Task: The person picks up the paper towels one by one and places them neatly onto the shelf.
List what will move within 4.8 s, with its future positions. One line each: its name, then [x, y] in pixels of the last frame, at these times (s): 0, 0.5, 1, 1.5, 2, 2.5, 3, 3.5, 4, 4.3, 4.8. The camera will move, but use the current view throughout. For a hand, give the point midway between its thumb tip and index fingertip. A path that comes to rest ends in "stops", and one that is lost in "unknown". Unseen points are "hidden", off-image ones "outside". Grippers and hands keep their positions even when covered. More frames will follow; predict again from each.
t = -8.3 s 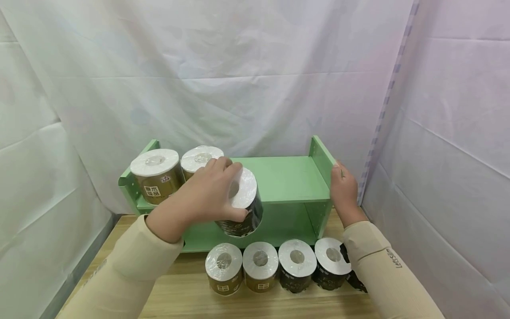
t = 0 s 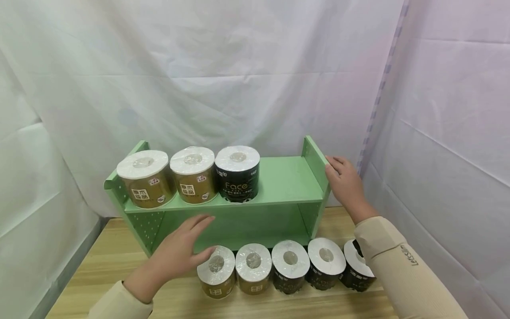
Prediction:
left hand: [214, 234] [211, 245] [207, 254] [188, 251] [177, 247] [166, 242] [154, 234] [139, 222] [120, 208] [114, 200] [107, 188]
right hand: [328, 159] [328, 159] [329, 159] [330, 162] [332, 172] [332, 186] [327, 196] [316, 208] [302, 215] [295, 217] [282, 220]

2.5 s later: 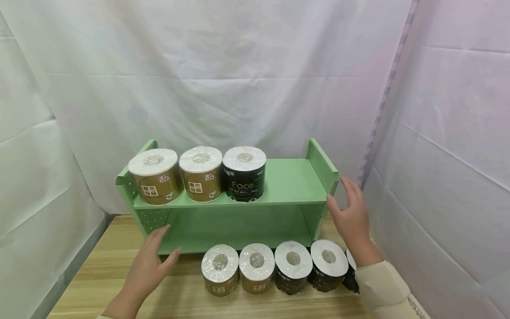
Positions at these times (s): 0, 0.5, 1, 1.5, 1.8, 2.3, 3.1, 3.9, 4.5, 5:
left hand: [173, 239] [162, 231] [147, 218] [130, 203] [125, 195] [119, 184] [119, 174] [121, 170] stops
right hand: [337, 187] [331, 197] [320, 209] [306, 216] [299, 218] [286, 220] [267, 224] [251, 230] [235, 239] [222, 249]

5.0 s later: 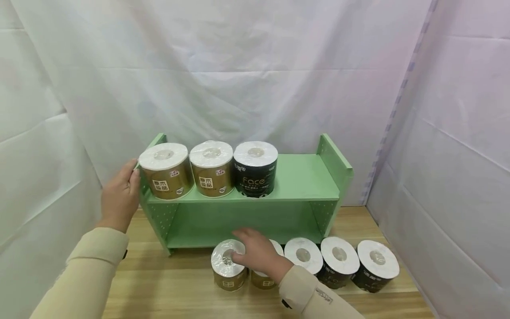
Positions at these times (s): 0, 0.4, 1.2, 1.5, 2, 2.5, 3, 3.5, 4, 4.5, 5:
right hand: [231, 245] [226, 251] [218, 262] [218, 261] [218, 261] [217, 261] [217, 261] [217, 262] [216, 262] [215, 259] [214, 255]

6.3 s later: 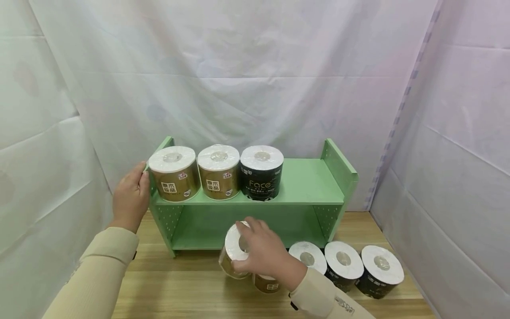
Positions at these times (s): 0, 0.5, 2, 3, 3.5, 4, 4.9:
gold-wrapped paper roll: [240, 251] [251, 249] [287, 230] [308, 208] [312, 197] [317, 187] [311, 175]
right hand: [235, 243] [247, 242] [286, 222] [307, 195] [310, 184] [312, 175] [308, 163]

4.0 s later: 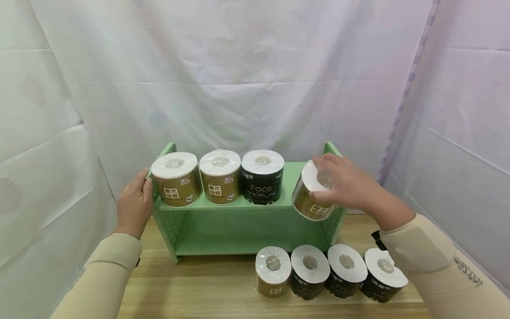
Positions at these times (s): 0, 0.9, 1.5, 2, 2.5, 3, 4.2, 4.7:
gold-wrapped paper roll: [317, 190] [312, 178] stops
right hand: [312, 177] [308, 166] [305, 165] [304, 165] [302, 165] [301, 163] stops

